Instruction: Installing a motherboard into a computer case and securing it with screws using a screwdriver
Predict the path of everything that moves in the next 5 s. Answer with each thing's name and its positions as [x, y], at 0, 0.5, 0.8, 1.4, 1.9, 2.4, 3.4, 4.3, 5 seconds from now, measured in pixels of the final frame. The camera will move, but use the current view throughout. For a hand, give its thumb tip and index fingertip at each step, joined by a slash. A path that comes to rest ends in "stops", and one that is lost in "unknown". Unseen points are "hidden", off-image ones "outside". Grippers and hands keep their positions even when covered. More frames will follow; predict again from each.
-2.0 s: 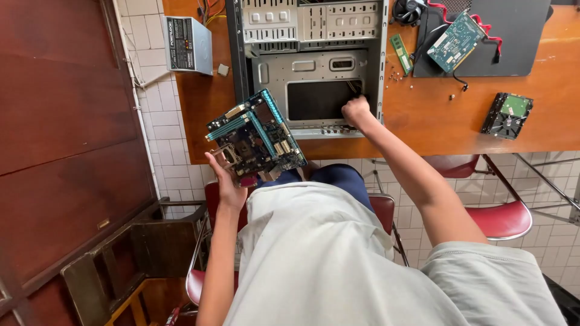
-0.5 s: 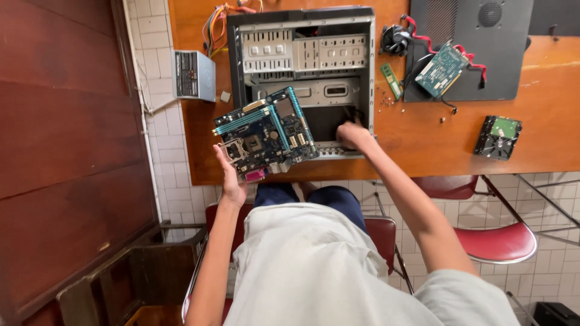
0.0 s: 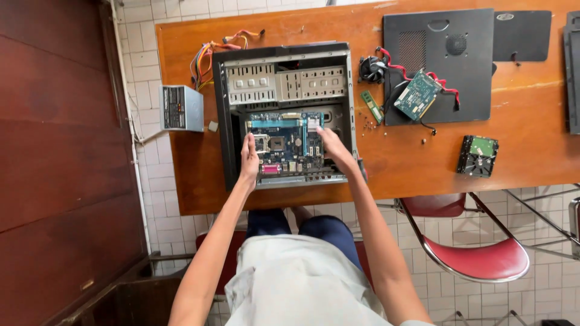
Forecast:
left hand: [251, 136]/[251, 135] [245, 138]/[247, 143] [260, 142]/[261, 145] [270, 143]/[261, 151] [277, 145]/[264, 150] [270, 154]/[257, 151] stops
right hand: [316, 125]/[318, 128] [299, 145]/[314, 142] [310, 144]/[324, 140] [313, 149]/[320, 147] [313, 149]/[319, 147] [310, 152]/[317, 149] [313, 145]/[316, 145] stops

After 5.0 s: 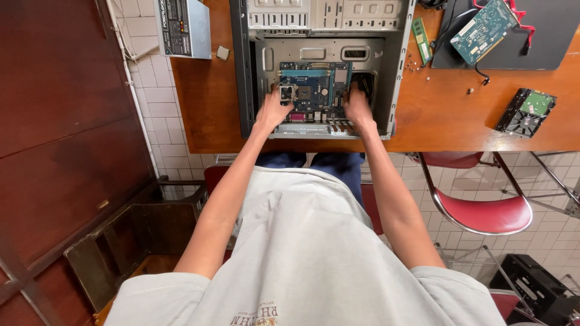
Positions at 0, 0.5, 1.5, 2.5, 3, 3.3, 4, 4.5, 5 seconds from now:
left hand: [294, 104]/[278, 88] [295, 106]/[279, 91] [297, 112]/[276, 93] [296, 117]/[274, 89] stops

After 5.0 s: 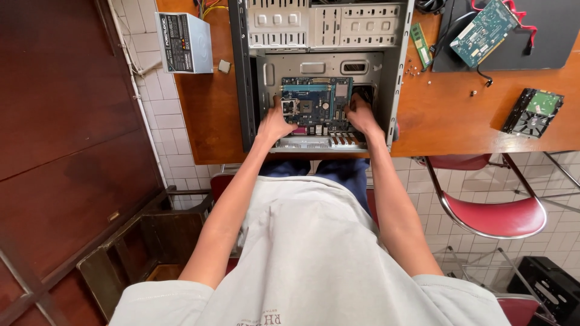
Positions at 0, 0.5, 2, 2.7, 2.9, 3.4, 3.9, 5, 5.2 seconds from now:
left hand: [299, 127]/[278, 100] [300, 128]/[279, 100] [282, 99]/[284, 107] [298, 109]/[287, 113] [297, 118]/[286, 114] [307, 114]/[288, 109] [302, 117]/[284, 109] [296, 119]/[284, 112] [295, 123]/[283, 114]
right hand: [345, 108]/[348, 105] [345, 108]/[349, 104] [346, 111]/[352, 99] [349, 113]/[353, 100] [352, 110]/[353, 102] [360, 104]/[361, 98] [350, 111]/[353, 103] stops

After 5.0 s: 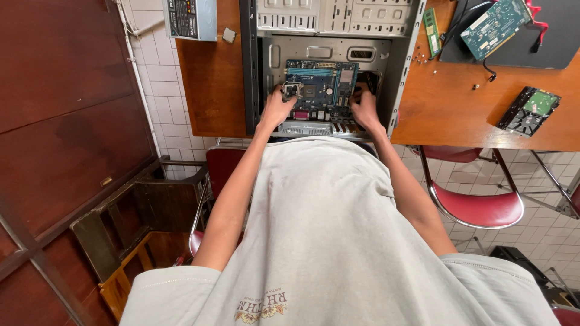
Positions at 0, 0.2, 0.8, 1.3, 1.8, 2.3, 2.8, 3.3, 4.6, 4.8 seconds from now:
blue motherboard: [319, 91] [319, 91] [319, 89] [318, 92] [319, 95] [317, 96] [317, 99] [318, 102] stops
left hand: [297, 98]/[285, 89] [296, 101]/[284, 90] [295, 97]/[286, 88] [298, 102]/[285, 93] [302, 113]/[283, 99] [300, 114]/[281, 98] [302, 117]/[281, 100] [304, 122]/[284, 110] [305, 124]/[285, 114] [306, 125]/[287, 115]
right hand: [348, 96]/[352, 91] [349, 95]/[354, 90] [350, 93]/[352, 89] [347, 97]/[350, 96] [348, 102]/[352, 95] [346, 105]/[351, 99] [345, 107]/[350, 99] [347, 110]/[352, 101] stops

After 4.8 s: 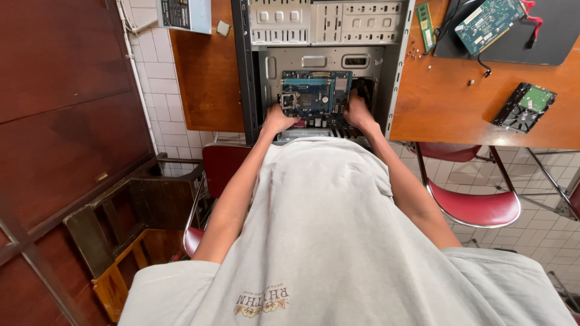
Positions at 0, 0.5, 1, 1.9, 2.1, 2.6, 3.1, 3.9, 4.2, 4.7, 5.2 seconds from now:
blue motherboard: [315, 100] [314, 95] [313, 98] [315, 100] [313, 100] [314, 100] [313, 96] [326, 80] [325, 82] [314, 96] [316, 100]
left hand: [299, 120]/[281, 111] [298, 115]/[281, 111] [300, 118]/[283, 115] [300, 118]/[283, 113] [302, 121]/[285, 115] [291, 96]/[279, 94] [292, 99]/[277, 93] [290, 76]/[292, 77] [287, 76]/[294, 78] [279, 89]/[282, 95] [288, 96]/[283, 96]
right hand: [344, 109]/[348, 100] [346, 100]/[349, 98] [343, 103]/[346, 100] [343, 107]/[346, 102] [342, 107]/[346, 100] [344, 104]/[348, 97] [347, 99]/[349, 88] [366, 83]/[366, 76] [360, 87]/[364, 81] [346, 100]/[347, 92] [346, 107]/[350, 101]

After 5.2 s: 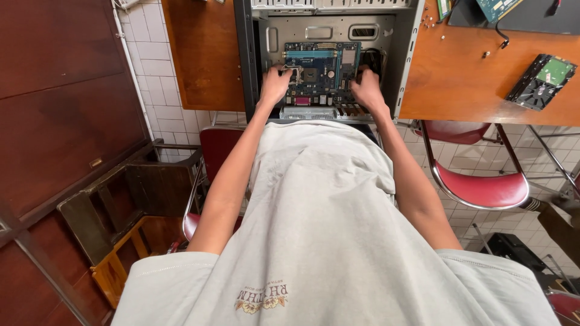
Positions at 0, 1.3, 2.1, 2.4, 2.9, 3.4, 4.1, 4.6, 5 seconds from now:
left hand: [291, 69]/[285, 70] [300, 96]/[286, 82] [292, 87]/[283, 72] [290, 89]/[280, 73] [291, 98]/[284, 88] [291, 99]/[284, 90] [288, 97]/[274, 71] [302, 69]/[290, 35] [304, 68]/[294, 43]
right hand: [353, 81]/[356, 74] [340, 71]/[352, 38] [349, 62]/[353, 31] [345, 58]/[349, 27] [341, 72]/[348, 36] [342, 75]/[349, 38] [340, 73]/[346, 37] [344, 70]/[346, 37] [345, 63]/[344, 40]

